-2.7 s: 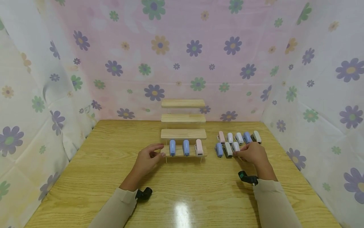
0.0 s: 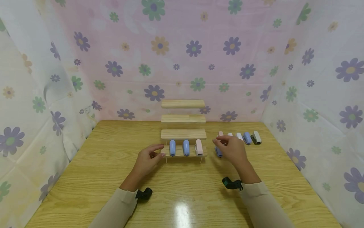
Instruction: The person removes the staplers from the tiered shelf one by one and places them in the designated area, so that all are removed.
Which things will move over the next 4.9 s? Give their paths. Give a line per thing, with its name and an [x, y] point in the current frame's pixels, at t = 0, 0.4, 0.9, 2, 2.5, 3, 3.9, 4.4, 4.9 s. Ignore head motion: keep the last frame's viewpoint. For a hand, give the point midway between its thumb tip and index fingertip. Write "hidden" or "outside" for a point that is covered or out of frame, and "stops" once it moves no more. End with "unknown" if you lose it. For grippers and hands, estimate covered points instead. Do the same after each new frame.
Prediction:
pink mini stapler: [199, 148] [199, 148] [199, 148] [199, 146] [199, 146] [201, 145] [225, 140] [241, 139] [244, 140]
right hand: [217, 140] [213, 142] [208, 144] [202, 149] [201, 153] [205, 151] [229, 145] [244, 143] [248, 144]

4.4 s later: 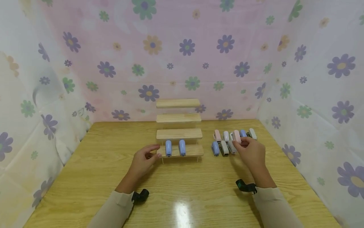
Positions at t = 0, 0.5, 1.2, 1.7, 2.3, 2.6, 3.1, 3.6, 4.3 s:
pink mini stapler: [237, 137] [240, 138] [242, 140] [243, 141] [243, 145] stops
right hand: [240, 141] [244, 142] [246, 144] [247, 145] [247, 148] stops

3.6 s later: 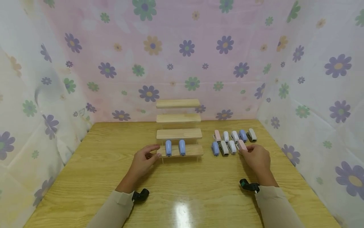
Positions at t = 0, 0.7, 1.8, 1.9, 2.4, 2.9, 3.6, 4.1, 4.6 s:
right hand: [246, 151] [246, 151] [236, 136] [235, 136] [226, 135] [217, 135] [205, 136] [196, 140] [189, 144]

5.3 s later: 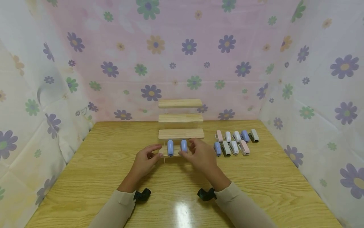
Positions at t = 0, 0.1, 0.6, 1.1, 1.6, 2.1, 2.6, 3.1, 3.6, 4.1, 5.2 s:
blue mini stapler: [184, 146] [184, 146] [184, 147] [184, 146] [185, 146] [195, 142] [206, 141] [222, 137] [244, 135] [255, 137] [253, 146]
right hand: [187, 147] [187, 147] [186, 149] [187, 150] [190, 149] [199, 145] [212, 144] [228, 139] [249, 137] [259, 140] [258, 149]

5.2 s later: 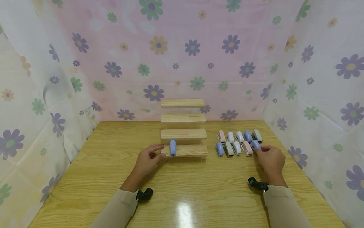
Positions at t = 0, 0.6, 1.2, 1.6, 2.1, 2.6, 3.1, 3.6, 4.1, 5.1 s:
right hand: [261, 149] [261, 150] [261, 150] [263, 147] [261, 141] [247, 135] [228, 132] [210, 137] [190, 142] [176, 150]

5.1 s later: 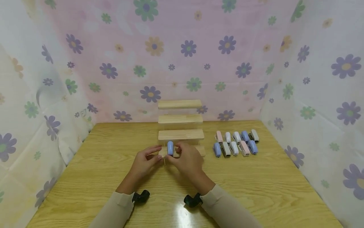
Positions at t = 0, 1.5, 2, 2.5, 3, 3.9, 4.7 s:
blue mini stapler: [170, 148] [171, 148] [176, 147] [182, 144] [201, 138] [258, 135] [263, 146]
right hand: [173, 152] [175, 152] [179, 150] [186, 148] [206, 141] [263, 137] [270, 149]

